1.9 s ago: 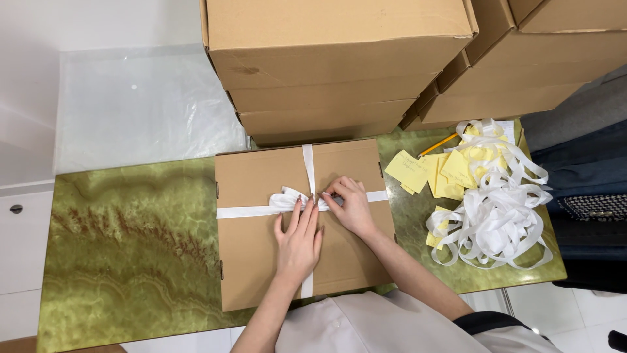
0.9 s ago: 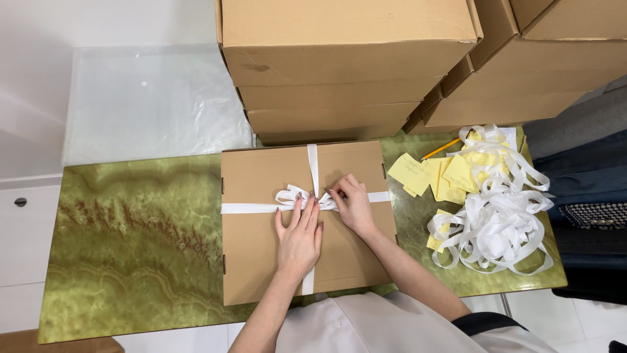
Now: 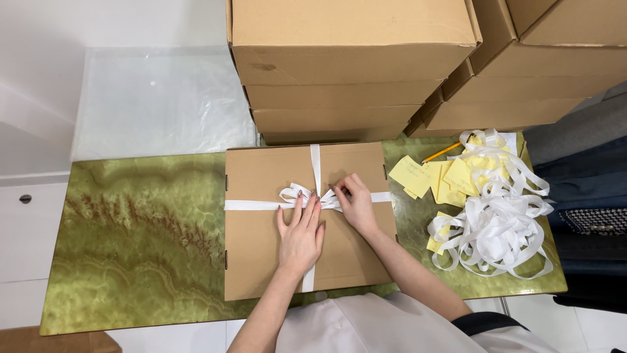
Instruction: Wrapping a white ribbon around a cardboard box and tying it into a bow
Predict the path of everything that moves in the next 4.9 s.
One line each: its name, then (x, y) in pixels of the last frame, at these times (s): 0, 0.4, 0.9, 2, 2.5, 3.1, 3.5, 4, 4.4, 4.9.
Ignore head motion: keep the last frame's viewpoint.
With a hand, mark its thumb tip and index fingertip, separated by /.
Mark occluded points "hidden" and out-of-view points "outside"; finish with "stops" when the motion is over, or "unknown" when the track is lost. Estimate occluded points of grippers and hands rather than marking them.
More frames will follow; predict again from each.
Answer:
cardboard box tied with a white bow: (310, 219) (310, 219) (306, 224) (293, 248) (297, 255) (192, 283) (140, 270) (103, 249) (112, 241) (112, 241)
white ribbon tied in a bow: (317, 201) (318, 203) (311, 210) (294, 234) (297, 237) (181, 266) (129, 252) (91, 233) (104, 227) (109, 226)
left hand: (323, 224)/(320, 202) (294, 220)/(280, 194) (232, 263)/(224, 250) (191, 301)/(191, 277) (190, 330)/(190, 295) outside/(74, 350) outside/(10, 330) outside outside (47, 278)/(24, 253)
right hand: (335, 190)/(337, 191) (366, 177)/(376, 166) (381, 229)/(379, 221) (368, 268)/(364, 255) (388, 291)/(390, 259) (275, 316)/(283, 270) (198, 315)/(223, 267) (132, 297)/(171, 255) (133, 287)/(174, 250) (145, 287)/(165, 251)

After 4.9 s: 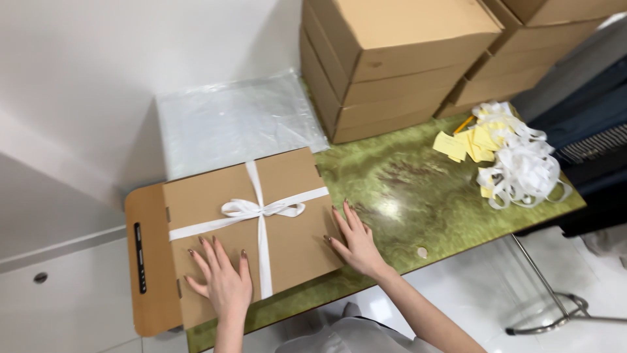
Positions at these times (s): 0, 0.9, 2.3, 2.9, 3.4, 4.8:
plain cardboard box with a smudge: (416, 22) (416, 22) (435, 28) (438, 46) (477, 111) (437, 206)
left hand: (242, 255)/(214, 240) (373, 98)/(347, 75) (426, 55)/(400, 61) (444, 55)/(413, 57) (485, 164)/(447, 153) (448, 261)/(435, 243)
right hand: (331, 238)/(334, 209) (458, 61)/(474, 37) (537, 36)/(526, 37) (533, 48)/(521, 44) (590, 117)/(574, 105) (505, 229)/(504, 211)

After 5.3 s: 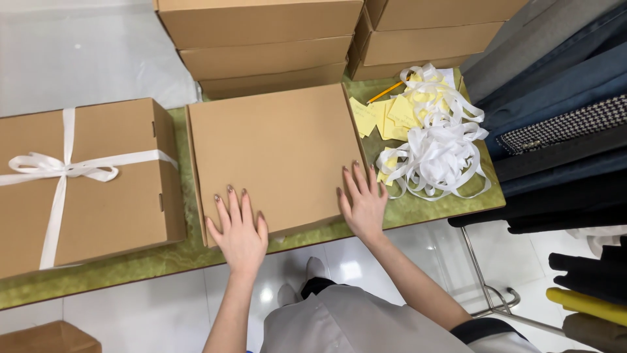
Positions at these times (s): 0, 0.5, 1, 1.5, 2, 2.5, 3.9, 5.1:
plain cardboard box with a smudge: (276, 162) (272, 137) stops
long white ribbon strip: (393, 167) (393, 167) (393, 167) (389, 160) (394, 147) (392, 139) (289, 125) (277, 132)
left hand: (258, 214)/(246, 192) (257, 189)/(246, 166) (255, 183)/(239, 164) (267, 166)/(250, 143) (268, 156)/(254, 140) (388, 138)/(386, 103) (298, 128)/(282, 88) (253, 132)/(246, 105)
right hand: (340, 191)/(343, 169) (336, 163)/(340, 143) (354, 158)/(354, 141) (374, 163)/(386, 163) (399, 132)/(402, 138) (407, 122)/(404, 120) (360, 106)/(359, 110) (336, 96)/(337, 103)

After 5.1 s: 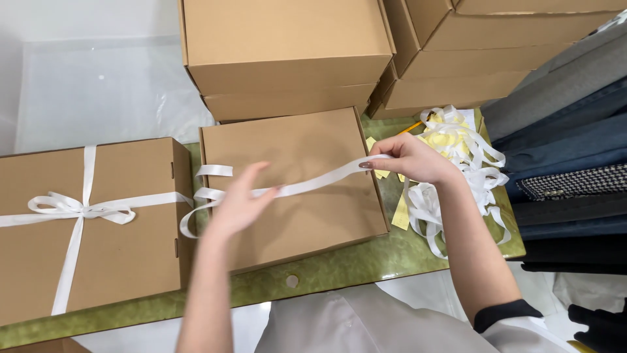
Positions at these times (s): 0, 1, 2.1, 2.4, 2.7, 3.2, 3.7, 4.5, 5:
plain cardboard box with a smudge: (292, 186) (292, 186) (292, 186) (292, 186) (292, 186) (292, 186) (293, 184) (318, 205) (331, 178)
long white ribbon strip: (299, 187) (309, 153) (249, 185) (284, 183) (295, 179) (294, 181) (294, 183) (310, 178) (232, 247)
left hand: (276, 193)/(269, 162) (220, 166)/(219, 179) (112, 223)/(116, 230) (172, 218)/(177, 225) (194, 199)/(194, 205) (199, 198)/(199, 202) (204, 199)/(207, 202) (212, 211)/(213, 214) (203, 181)/(212, 185)
right hand: (366, 166)/(366, 173) (414, 137)/(414, 140) (369, 151)/(372, 153) (392, 148)/(394, 150) (397, 156)/(399, 158) (383, 165)/(383, 166) (373, 173)/(372, 171) (397, 178)/(395, 178) (412, 170)/(410, 167)

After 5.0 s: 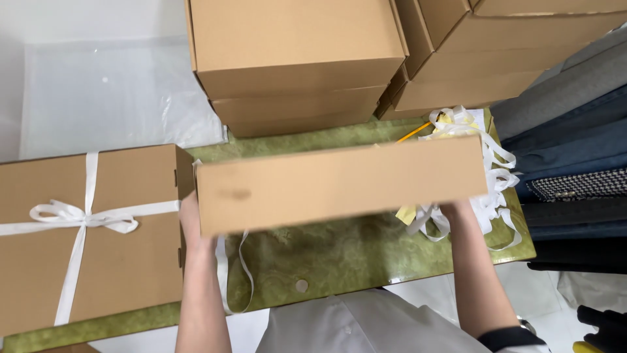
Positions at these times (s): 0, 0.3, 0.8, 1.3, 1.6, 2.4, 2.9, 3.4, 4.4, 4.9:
plain cardboard box with a smudge: (341, 186) (336, 156) (326, 144) (322, 140) stops
long white ribbon strip: (240, 257) (242, 226) (230, 218) (247, 210) (263, 206) (308, 209) (325, 208) stops
left hand: (210, 191)/(218, 195) (217, 196)/(225, 194) (224, 200)/(231, 203) (245, 205)/(256, 210) (272, 202)/(278, 201) (309, 207)/(313, 203) (325, 211)/(324, 210) (328, 215)/(327, 212) (323, 207)/(319, 208) (324, 207)/(325, 212)
right hand: (421, 175)/(419, 172) (425, 166)/(422, 162) (418, 158)/(416, 165) (410, 172)/(404, 175) (391, 178)/(380, 181) (333, 202)/(336, 219) (324, 208)/(311, 212) (336, 224)/(333, 226) (403, 212)/(397, 220) (424, 170)/(422, 182)

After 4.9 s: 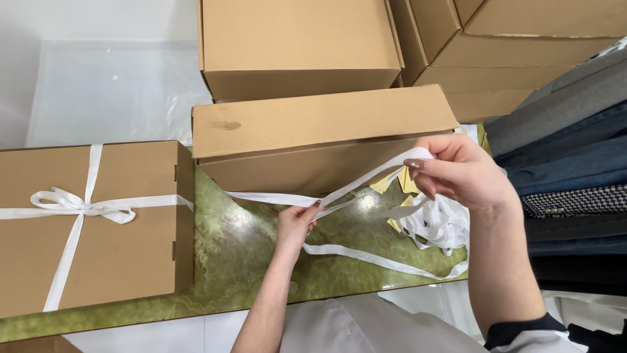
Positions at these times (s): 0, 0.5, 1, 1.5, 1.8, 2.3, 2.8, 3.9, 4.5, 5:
long white ribbon strip: (321, 203) (316, 194) (306, 187) (304, 191) (309, 186) (318, 194) (313, 195) (316, 200) (316, 202) (325, 203)
left hand: (320, 204)/(321, 210) (311, 195)/(307, 204) (301, 194)/(307, 198) (294, 190)/(298, 201) (293, 187)/(298, 193) (296, 189)/(297, 194) (296, 190)/(295, 195) (315, 200)/(312, 208) (320, 204)/(316, 221) (323, 214)/(319, 228)
right hand: (413, 163)/(411, 175) (453, 151)/(449, 170) (480, 121)/(482, 147) (468, 165)/(480, 186) (472, 183)/(486, 201) (432, 217)/(433, 226) (400, 229)/(398, 231) (332, 189)/(321, 185) (346, 191)/(334, 202) (331, 191)/(328, 191)

